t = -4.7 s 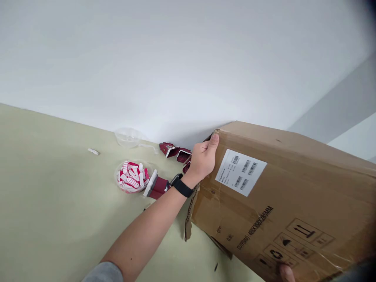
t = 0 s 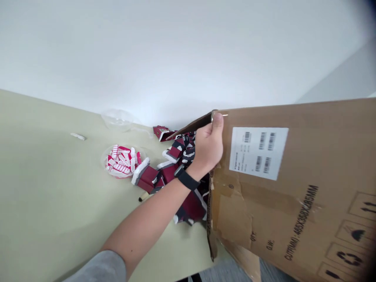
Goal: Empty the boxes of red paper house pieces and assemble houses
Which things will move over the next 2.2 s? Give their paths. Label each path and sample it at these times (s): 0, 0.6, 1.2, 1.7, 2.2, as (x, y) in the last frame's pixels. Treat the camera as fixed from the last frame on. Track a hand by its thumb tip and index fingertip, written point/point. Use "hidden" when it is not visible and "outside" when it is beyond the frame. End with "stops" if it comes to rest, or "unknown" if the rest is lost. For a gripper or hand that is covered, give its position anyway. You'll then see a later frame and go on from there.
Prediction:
brown cardboard box with white barcode labels: (291, 188) (312, 193) (293, 180) (313, 175) (318, 176)
left hand: (221, 112)/(228, 127) (222, 110)/(225, 129) (220, 112)/(216, 138) (221, 119)/(216, 145) (232, 147)/(234, 146)

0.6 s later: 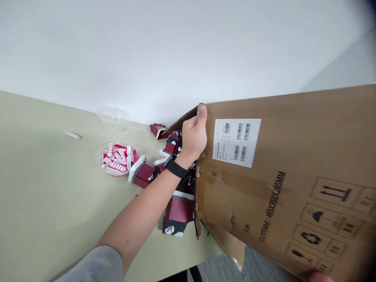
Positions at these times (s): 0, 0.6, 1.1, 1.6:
brown cardboard box with white barcode labels: (282, 180) (263, 167) (286, 164) (292, 166)
left hand: (205, 104)/(210, 123) (203, 106)/(201, 132) (202, 112)/(199, 138) (213, 139)/(217, 139)

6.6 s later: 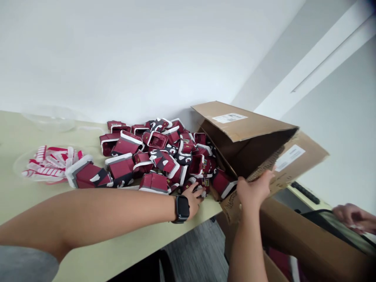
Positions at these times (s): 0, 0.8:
left hand: (191, 210)/(192, 213) (232, 187)/(233, 186)

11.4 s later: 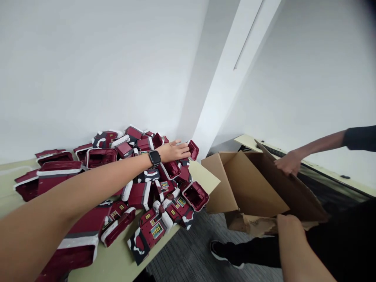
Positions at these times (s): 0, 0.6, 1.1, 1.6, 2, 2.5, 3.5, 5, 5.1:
red paper house with dark snowy roof: (189, 151) (187, 149) (172, 148) (35, 244) hidden hidden hidden outside outside
left hand: (183, 152)/(188, 154) (179, 156)/(187, 149) (178, 157)/(165, 144) outside/(19, 244) unknown

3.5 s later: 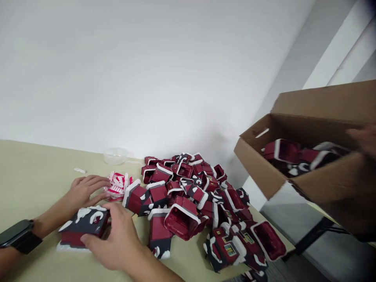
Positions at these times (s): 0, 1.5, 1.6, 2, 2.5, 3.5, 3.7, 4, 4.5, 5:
left hand: (105, 190)/(110, 186) (107, 191)/(109, 188) (108, 191)/(109, 188) (109, 192)/(110, 188) (108, 192)/(110, 187) (176, 246)/(184, 208) (176, 243)/(182, 206) stops
right hand: (83, 238)/(97, 209) (109, 237)/(113, 221) unknown

